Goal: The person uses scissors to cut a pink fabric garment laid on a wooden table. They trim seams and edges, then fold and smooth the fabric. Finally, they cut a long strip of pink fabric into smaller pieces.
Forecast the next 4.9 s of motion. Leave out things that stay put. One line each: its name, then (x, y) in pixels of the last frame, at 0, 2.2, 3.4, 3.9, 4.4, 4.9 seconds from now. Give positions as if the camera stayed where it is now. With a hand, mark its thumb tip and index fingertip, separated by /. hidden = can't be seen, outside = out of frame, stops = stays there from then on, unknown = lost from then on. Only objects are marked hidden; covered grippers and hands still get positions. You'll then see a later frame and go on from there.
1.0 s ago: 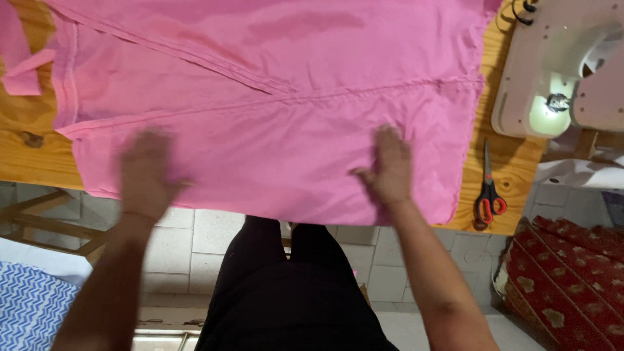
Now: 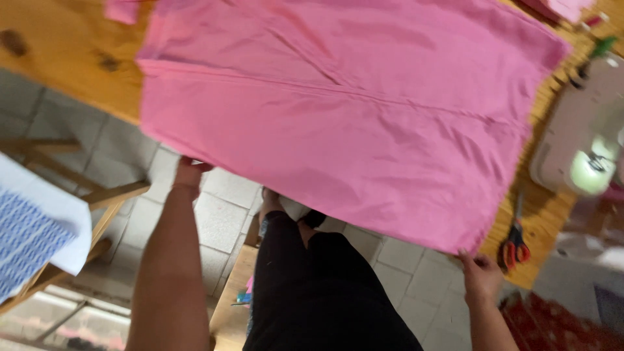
pink garment: (336, 107) (351, 56) (343, 53) (353, 71) (356, 86) (360, 76)
left hand: (214, 165)/(205, 149) outside unknown
right hand: (461, 248)/(466, 258) (501, 161)/(506, 164) (500, 173)/(504, 176) (496, 198)/(498, 207) (493, 203)/(498, 208) (380, 170)/(406, 128)

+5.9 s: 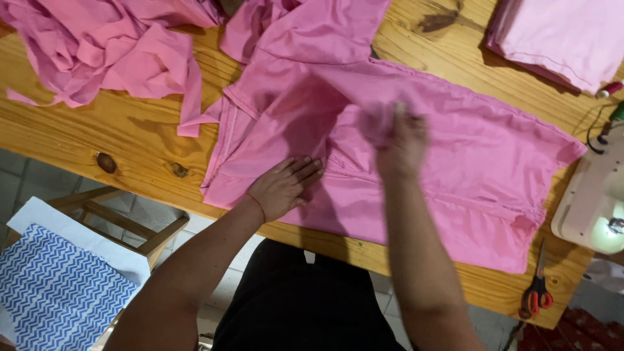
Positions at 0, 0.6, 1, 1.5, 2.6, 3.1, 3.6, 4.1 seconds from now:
pink garment: (375, 156) (383, 164) (399, 166) (397, 159) (393, 153) (393, 153) (392, 154) (403, 172)
left hand: (311, 204)/(323, 173) (275, 223)/(269, 205) (281, 231)/(277, 217) (324, 181)/(308, 146) outside outside outside (322, 156)/(342, 162)
right hand: (397, 105)/(399, 105) (451, 225)/(459, 208) (458, 217)/(471, 208) (440, 209)/(477, 183) (525, 113)/(527, 115) (527, 129)/(521, 131) (521, 130)/(521, 128) (550, 175)/(545, 175)

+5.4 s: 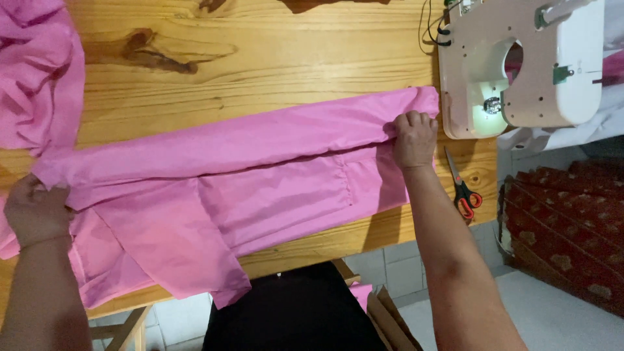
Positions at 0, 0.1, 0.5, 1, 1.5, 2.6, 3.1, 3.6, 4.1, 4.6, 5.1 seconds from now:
pink garment: (249, 185) (246, 187) (245, 185) (251, 188) (269, 187) (259, 177) (258, 183) (271, 182) (262, 174) (255, 171) (256, 190)
left hand: (63, 185)/(55, 182) (65, 184)/(56, 174) (67, 191)/(41, 169) (60, 200)/(42, 183) (59, 182)/(46, 157) (90, 166)/(89, 164) (90, 172)/(87, 163) (87, 154)/(80, 148) (241, 186)/(214, 138) (407, 178)/(400, 132) (342, 148)/(333, 137)
right hand: (391, 126)/(399, 126) (393, 138)/(397, 128) (402, 135)/(406, 135) (401, 142)/(401, 139) (306, 202)/(307, 207) (299, 200)/(311, 197) (314, 173)/(326, 173) (330, 154)/(339, 148) (354, 155)/(384, 124) (427, 180)/(425, 180) (367, 222)/(343, 195)

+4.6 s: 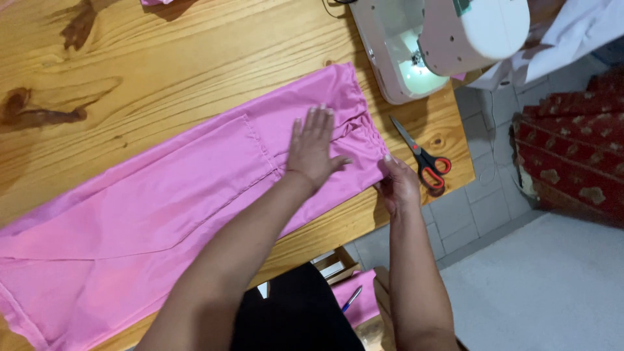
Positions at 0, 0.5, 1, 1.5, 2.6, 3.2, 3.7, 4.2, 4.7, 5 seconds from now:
pink garment: (185, 200) (132, 241) (105, 252) (139, 242) (124, 235) outside outside outside outside outside
red and black scissors: (422, 157) (422, 157) (422, 157) (422, 157) (422, 157) (422, 157) (422, 157) (422, 157) (422, 157) (417, 141)
left hand: (351, 164)/(331, 115) (240, 161)/(234, 150) (146, 237)/(109, 199) (232, 232)/(182, 203) (97, 239)/(79, 218) outside outside outside (111, 82)/(69, 45) (154, 202)/(116, 174)
right hand: (384, 156)/(385, 157) (266, 244)/(245, 216) (195, 280)/(175, 232) (265, 187)/(271, 178) (184, 226)/(209, 195) outside outside outside (312, 87)/(310, 74) (399, 141)/(416, 126)

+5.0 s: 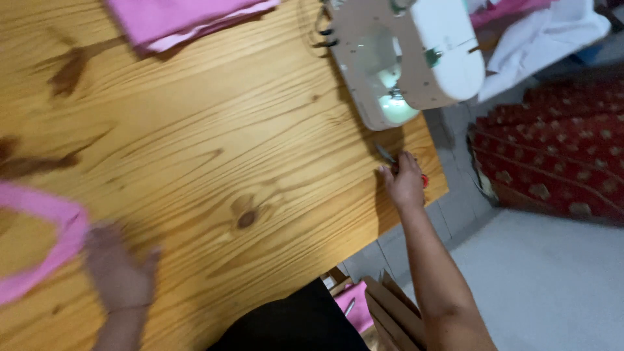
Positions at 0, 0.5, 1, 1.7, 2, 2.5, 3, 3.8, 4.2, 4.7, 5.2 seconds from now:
red and black scissors: (400, 166) (358, 180) (225, 288) (267, 212) (285, 159) (303, 205) (314, 275) (261, 324) (219, 317) (189, 310) (194, 304)
long pink fabric strip: (70, 222) (70, 222) (70, 222) (213, 197) (240, 145) (273, 188) (252, 177) (256, 175) (247, 180) (243, 181) (243, 176)
left hand: (158, 246)/(118, 221) (124, 288)/(108, 265) (141, 284)/(133, 274) (239, 301)/(230, 284) (217, 313)/(220, 300) outside/(101, 350) (145, 305)/(138, 292) (171, 288)/(159, 294) (140, 292)/(144, 290) (135, 296)/(137, 300) (141, 292)/(142, 293)
right hand: (385, 168)/(398, 154) (340, 196)/(353, 187) (175, 286)/(180, 275) (228, 206)/(233, 208) (252, 150)/(255, 147) (281, 185)/(275, 186) (309, 289)/(299, 280) outside (226, 348)/(228, 345) (194, 348)/(200, 338) (199, 341)/(213, 332)

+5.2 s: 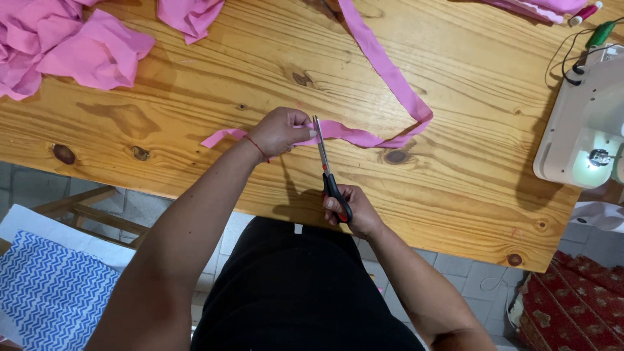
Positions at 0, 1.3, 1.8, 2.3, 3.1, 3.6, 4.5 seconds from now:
red and black scissors: (327, 175) (448, 183) (443, 180) stops
long pink fabric strip: (423, 117) (417, 107) (417, 107) (417, 107) (416, 112) outside hidden
short pink fabric strip piece: hidden (332, 155) (431, 185) (485, 223) (525, 207) (525, 207) hidden
blue ruler: hidden hidden hidden hidden hidden (367, 325) (312, 317)
left hand: (314, 133)/(312, 135) (354, 149)/(363, 152) (462, 185)/(470, 183) (479, 229)/(481, 226) (451, 171)/(473, 140) (241, 90)/(215, 45) (312, 269)/(324, 272)
right hand: (322, 200)/(326, 205) (432, 205)/(450, 209) (451, 205)/(460, 205) (536, 234)/(538, 232) (510, 241)/(521, 234) (408, 212)/(437, 204) (286, 315)/(289, 319)

